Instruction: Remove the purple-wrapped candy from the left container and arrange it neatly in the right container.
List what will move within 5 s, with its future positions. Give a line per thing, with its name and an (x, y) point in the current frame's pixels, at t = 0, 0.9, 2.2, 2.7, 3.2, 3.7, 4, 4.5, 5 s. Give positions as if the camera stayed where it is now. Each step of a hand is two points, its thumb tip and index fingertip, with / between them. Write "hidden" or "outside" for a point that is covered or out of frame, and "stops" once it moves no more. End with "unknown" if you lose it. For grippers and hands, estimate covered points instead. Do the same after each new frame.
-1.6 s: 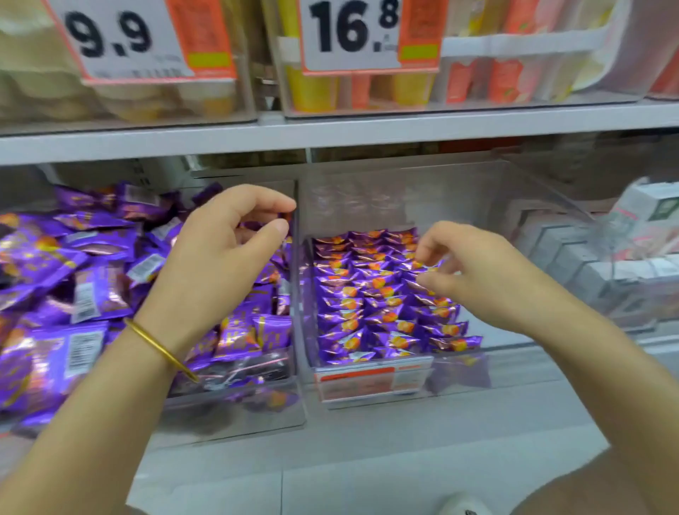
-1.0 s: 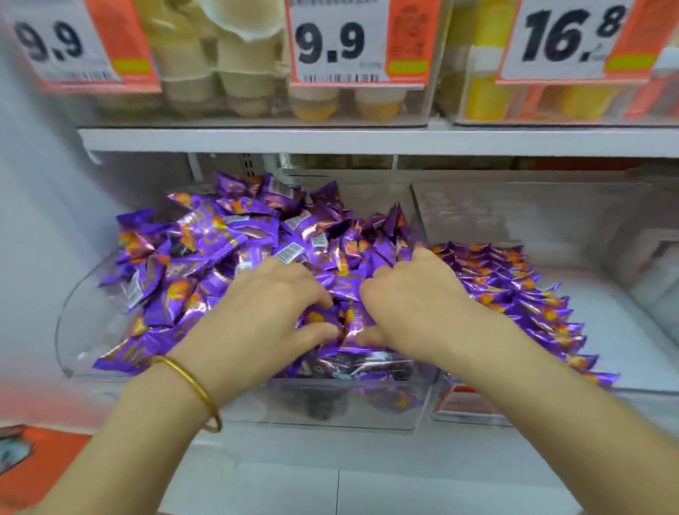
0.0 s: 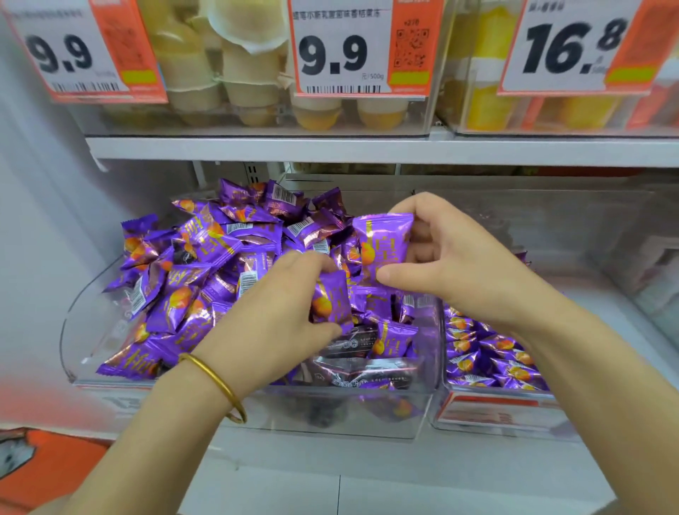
bunch of purple-wrapped candies: (371, 257) (337, 267) (382, 263) (623, 267) (561, 270) (549, 269) (552, 269) (549, 263) (549, 263)
left hand: (348, 320)/(345, 254) (371, 264)/(341, 243) (406, 257)/(386, 229) (595, 254)/(576, 232) (547, 298)/(536, 275) (545, 299)/(536, 277) (546, 286)/(534, 261) (324, 270)/(326, 251) (321, 275)/(314, 229)
right hand: (373, 277)/(381, 236) (356, 302)/(360, 250) (390, 278)/(398, 224) (626, 304)/(604, 243) (560, 293)/(552, 260) (542, 288)/(555, 242) (554, 297)/(574, 246) (415, 268)/(390, 249) (351, 291)/(357, 278)

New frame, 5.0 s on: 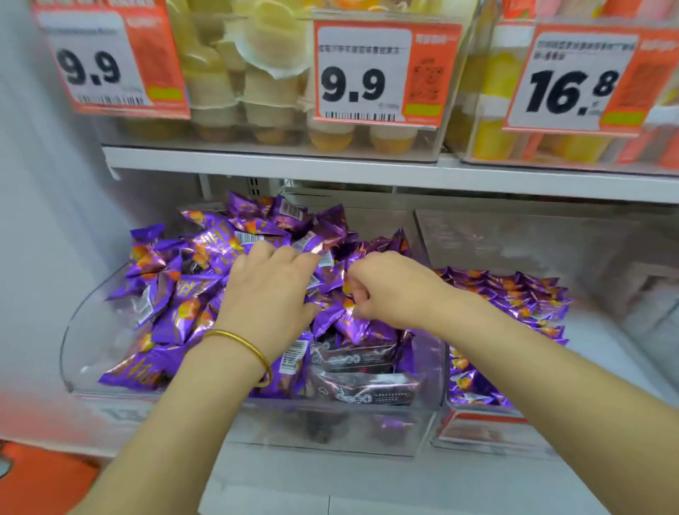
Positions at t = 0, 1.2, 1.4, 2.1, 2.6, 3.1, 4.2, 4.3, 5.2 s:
bunch of purple-wrapped candies: (337, 282) (345, 257) (337, 258) (360, 246) (378, 247) (626, 285) (581, 334) stops
left hand: (326, 289)/(320, 244) (322, 232)/(342, 238) (329, 235)/(335, 245) (323, 234)/(344, 236) (356, 241)/(368, 226) (516, 284)/(512, 254) (503, 293)/(516, 284) (508, 294)/(518, 286) (505, 294)/(521, 288)
right hand: (354, 307)/(361, 294) (386, 270)/(373, 236) (386, 279)/(350, 238) (373, 254)/(369, 231) (382, 261)/(371, 231) (609, 301)/(626, 270) (579, 350)/(584, 313) (576, 357)/(586, 311) (568, 355)/(583, 310)

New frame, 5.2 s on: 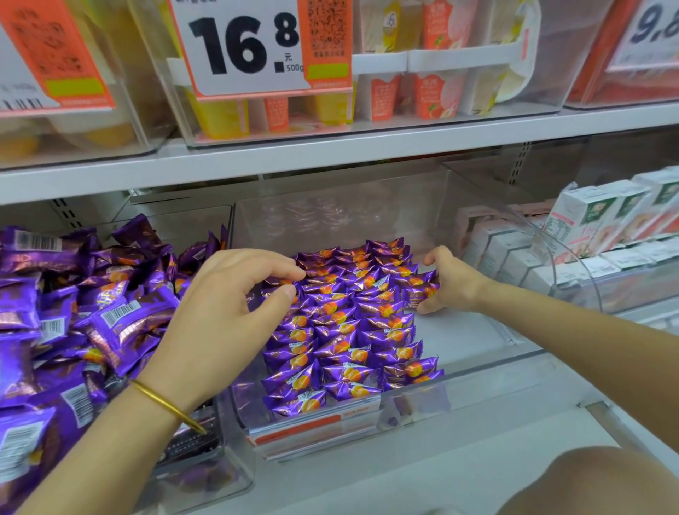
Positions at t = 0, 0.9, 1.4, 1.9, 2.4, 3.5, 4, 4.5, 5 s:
bunch of purple-wrapped candies: hidden hidden hidden hidden hidden (100, 317) (65, 306) (25, 308) (21, 307)
left hand: (292, 287)/(311, 275) (292, 288)/(313, 277) (290, 288)/(311, 277) (288, 282)/(307, 269) outside/(39, 284) (55, 406)/(76, 333) (40, 349)/(1, 342) outside (21, 319)/(16, 285)
right hand: (415, 311)/(424, 264) (423, 303)/(426, 267) (422, 304)/(423, 266) (421, 288)/(432, 243) (154, 297)/(115, 279) (103, 303)/(70, 288) (72, 282)/(60, 268) (24, 288)/(34, 256) (134, 293)/(138, 299)

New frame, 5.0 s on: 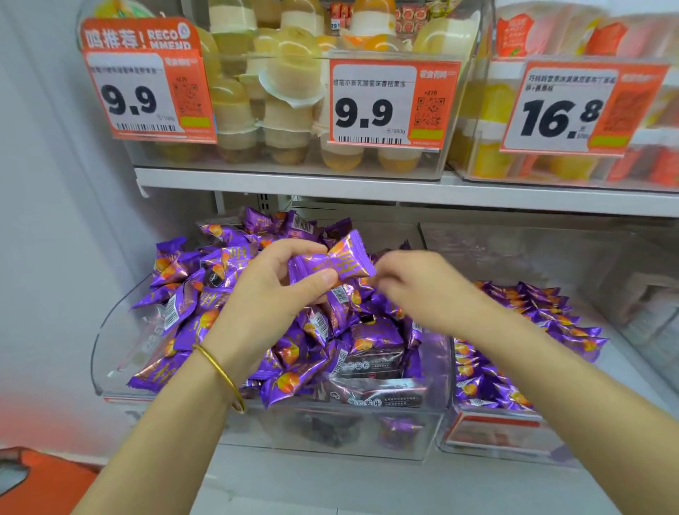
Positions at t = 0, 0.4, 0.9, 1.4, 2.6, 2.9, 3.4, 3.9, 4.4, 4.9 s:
bunch of purple-wrapped candies: (332, 265) (328, 259) (360, 279) (357, 280) (370, 285) (414, 284) (655, 324) (606, 364) (595, 368) (604, 369)
left hand: (334, 273)/(330, 250) (325, 267)/(331, 247) (338, 259)/(353, 254) (376, 301)/(359, 259) (377, 304)/(370, 263) (432, 309)/(401, 256) (582, 336)/(568, 304) (557, 369)/(557, 343) (559, 370)/(559, 345) (579, 337)/(584, 313)
right hand: (376, 276)/(370, 280) (369, 333)/(365, 303) (373, 309)/(378, 278) (364, 307)/(364, 276) (373, 311)/(378, 264) (420, 317)/(431, 272) (649, 348)/(672, 313) (607, 389)/(621, 356) (604, 392)/(582, 350) (604, 396)/(601, 347)

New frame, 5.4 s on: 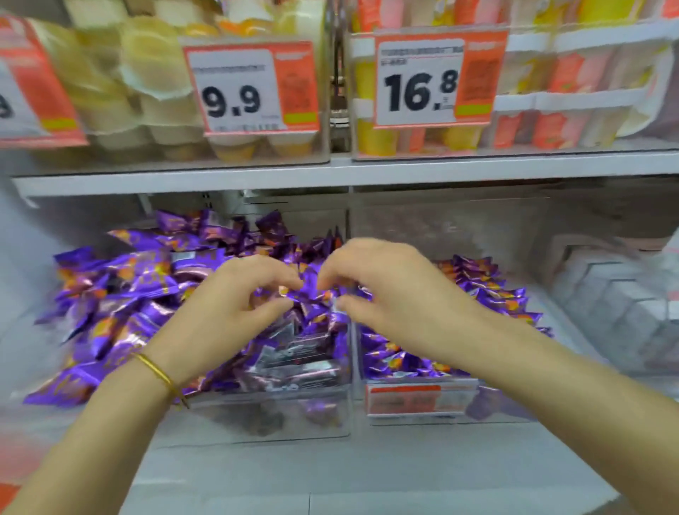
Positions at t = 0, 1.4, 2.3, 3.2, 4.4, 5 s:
bunch of purple-wrapped candies: hidden (261, 282) (248, 281) (298, 286) (543, 357) (534, 354)
left hand: (293, 301)/(308, 288) (244, 326)/(214, 278) (224, 278)/(206, 249) (254, 261)/(261, 268) (522, 356)/(522, 344) (502, 330)/(504, 323)
right hand: (337, 294)/(314, 282) (289, 238)/(295, 248) (245, 291)/(237, 262) (305, 298)/(284, 271) (560, 368)/(548, 348) (558, 383)/(562, 340)

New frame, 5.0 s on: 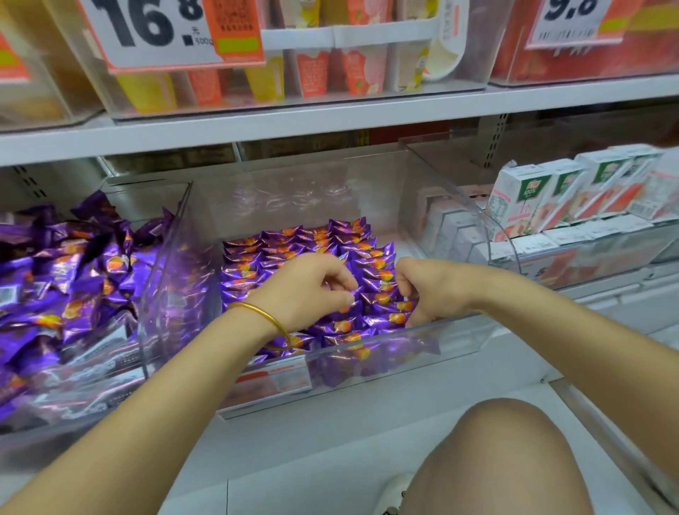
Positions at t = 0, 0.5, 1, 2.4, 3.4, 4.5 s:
bunch of purple-wrapped candies: hidden hidden (28, 316) (97, 276) (437, 269) (432, 307)
left hand: (350, 294)/(355, 286) (54, 276)/(67, 257) outside (68, 311)/(39, 296) (412, 319)/(422, 305) (413, 299)/(406, 308)
right hand: (408, 335)/(407, 294) (145, 273)/(112, 262) (75, 309)/(78, 299) (120, 251)/(126, 263) (428, 275)/(423, 248) (425, 312)/(418, 300)

